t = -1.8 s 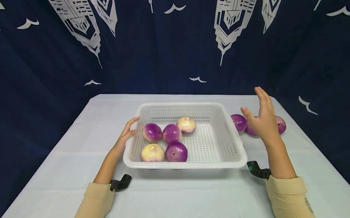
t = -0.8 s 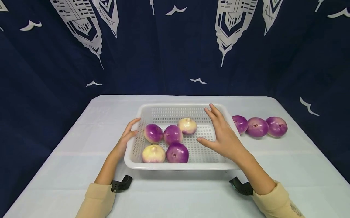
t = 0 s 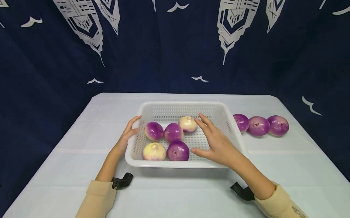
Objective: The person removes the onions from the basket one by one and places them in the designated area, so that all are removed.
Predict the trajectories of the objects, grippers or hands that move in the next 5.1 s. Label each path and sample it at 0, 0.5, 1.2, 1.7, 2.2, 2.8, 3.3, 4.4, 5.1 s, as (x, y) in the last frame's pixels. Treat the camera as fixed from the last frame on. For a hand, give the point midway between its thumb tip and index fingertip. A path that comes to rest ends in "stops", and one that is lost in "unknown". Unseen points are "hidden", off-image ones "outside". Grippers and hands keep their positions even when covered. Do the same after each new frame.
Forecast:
purple onion: (178, 151) (178, 151) (178, 151) (178, 151) (177, 152) (179, 152) (179, 150) (183, 129) (202, 123)
right hand: (197, 135) (187, 142) (176, 145) (175, 150) (178, 156) (179, 155) (180, 149) (187, 128) (207, 122)

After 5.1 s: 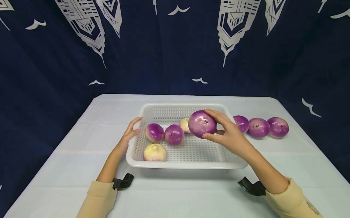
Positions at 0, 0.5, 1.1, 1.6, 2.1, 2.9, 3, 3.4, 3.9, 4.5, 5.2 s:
purple onion: (202, 124) (217, 123) (237, 123) (254, 126) (253, 138) (250, 143) stops
right hand: (207, 123) (224, 122) (245, 122) (264, 125) (260, 135) (254, 141) (254, 141) (254, 139) (262, 135) (266, 133) (263, 129)

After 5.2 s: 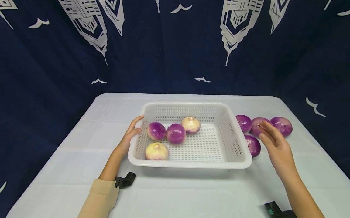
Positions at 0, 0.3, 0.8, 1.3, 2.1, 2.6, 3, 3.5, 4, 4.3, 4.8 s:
right hand: (266, 129) (260, 122) (252, 109) (241, 95) (210, 90) (190, 110) (181, 122) (177, 133) (177, 139) (177, 139) (177, 134)

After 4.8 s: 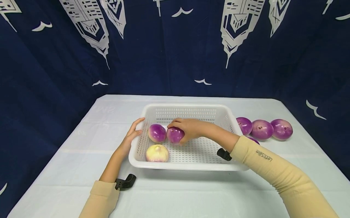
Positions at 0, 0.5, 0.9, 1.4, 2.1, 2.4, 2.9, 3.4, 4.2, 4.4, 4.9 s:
purple onion: (176, 134) (177, 126) (179, 119) (184, 108) (201, 104) (212, 103) (234, 104) (251, 110) (270, 127) (275, 130) (276, 142)
right hand: (178, 136) (178, 127) (180, 120) (187, 109) (203, 104) (214, 103) (237, 104) (255, 108) (276, 123) (280, 127) (280, 138)

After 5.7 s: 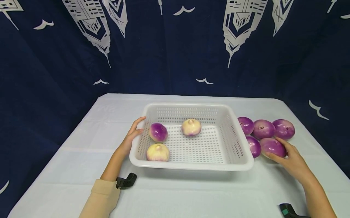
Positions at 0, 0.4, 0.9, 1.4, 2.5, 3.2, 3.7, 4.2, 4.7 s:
right hand: (276, 144) (275, 144) (279, 141) (280, 136) (257, 120) (243, 107) (233, 101) (228, 94) (209, 94)

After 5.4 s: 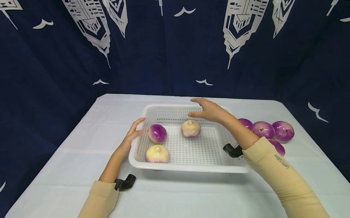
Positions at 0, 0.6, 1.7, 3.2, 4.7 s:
pale yellow onion: (191, 129) (191, 129) (191, 129) (190, 123) (213, 99)
right hand: (194, 108) (193, 119) (193, 126) (193, 122) (216, 99)

